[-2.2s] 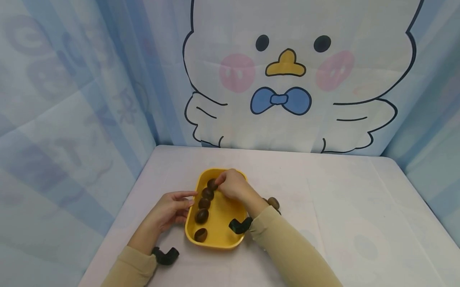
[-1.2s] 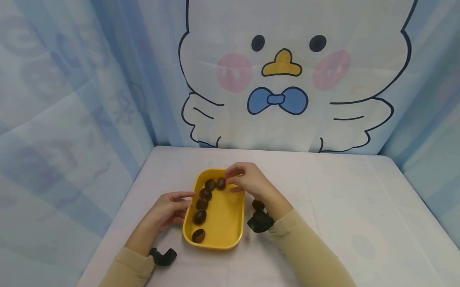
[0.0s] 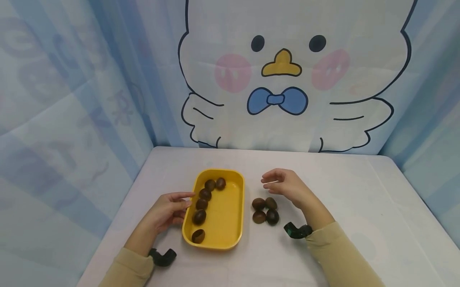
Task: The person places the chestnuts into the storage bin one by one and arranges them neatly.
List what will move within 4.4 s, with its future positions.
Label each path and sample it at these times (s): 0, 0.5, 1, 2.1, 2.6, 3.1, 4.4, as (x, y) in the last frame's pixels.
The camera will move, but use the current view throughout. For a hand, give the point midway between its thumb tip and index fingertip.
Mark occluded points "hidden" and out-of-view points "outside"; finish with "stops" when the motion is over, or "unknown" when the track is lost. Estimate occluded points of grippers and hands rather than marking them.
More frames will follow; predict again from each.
brown chestnut: (271, 203) (271, 203) (270, 202) (270, 193) (262, 188) (247, 184) (214, 184)
right hand: (265, 180) (270, 192) (269, 199) (271, 192) (263, 187) (248, 183) (216, 183)

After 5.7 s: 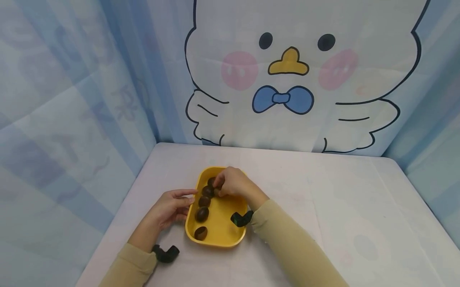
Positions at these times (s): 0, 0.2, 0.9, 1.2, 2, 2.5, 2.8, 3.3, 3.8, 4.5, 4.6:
right hand: (218, 191) (218, 191) (222, 185) (224, 181) (242, 180) (258, 183) (263, 189) (264, 197) (262, 199) (263, 195) (262, 194)

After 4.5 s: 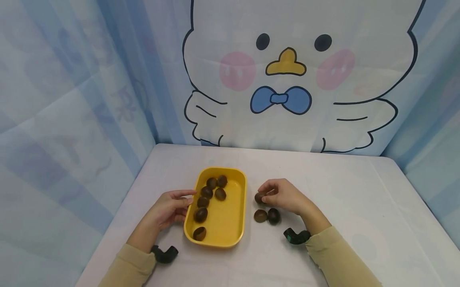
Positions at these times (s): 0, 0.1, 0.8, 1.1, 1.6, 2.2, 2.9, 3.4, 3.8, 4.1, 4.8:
round brown chestnut: (260, 198) (260, 196) (249, 187) (234, 185) (219, 189) (213, 196) (214, 200) (213, 201) (213, 202) (213, 202) (222, 212)
right hand: (261, 195) (261, 194) (249, 184) (235, 184) (221, 187) (215, 192) (215, 198) (215, 200) (215, 201) (214, 199) (217, 196)

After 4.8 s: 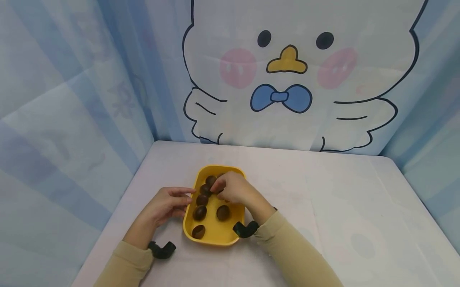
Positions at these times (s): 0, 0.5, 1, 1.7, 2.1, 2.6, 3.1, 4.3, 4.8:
round brown chestnut: (223, 213) (223, 213) (218, 210) (215, 202) stops
right hand: (217, 194) (216, 199) (216, 208) (214, 200) (215, 198) (219, 192) (226, 190) (265, 196) (272, 204)

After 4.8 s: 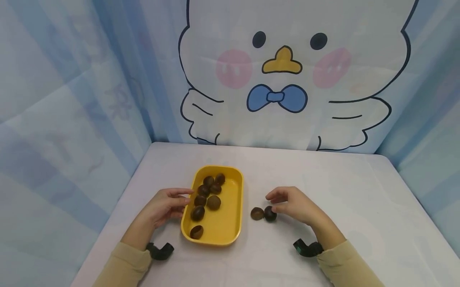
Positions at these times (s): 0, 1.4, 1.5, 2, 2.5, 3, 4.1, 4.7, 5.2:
dark brown chestnut: (270, 214) (268, 209) (266, 207) (251, 199) (227, 197) (212, 199) (212, 211) stops
right hand: (269, 203) (267, 207) (266, 206) (251, 197) (228, 195) (212, 197) (212, 210) stops

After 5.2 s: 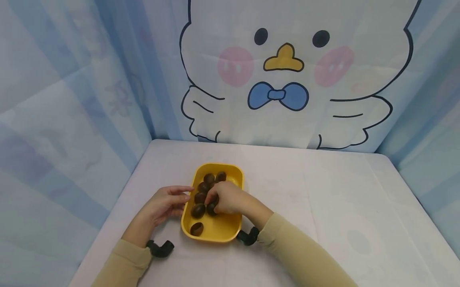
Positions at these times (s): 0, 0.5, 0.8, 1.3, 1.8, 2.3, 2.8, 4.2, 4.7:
right hand: (213, 207) (213, 204) (215, 203) (225, 198) (239, 195) (253, 196) (258, 202) (255, 209) (254, 211)

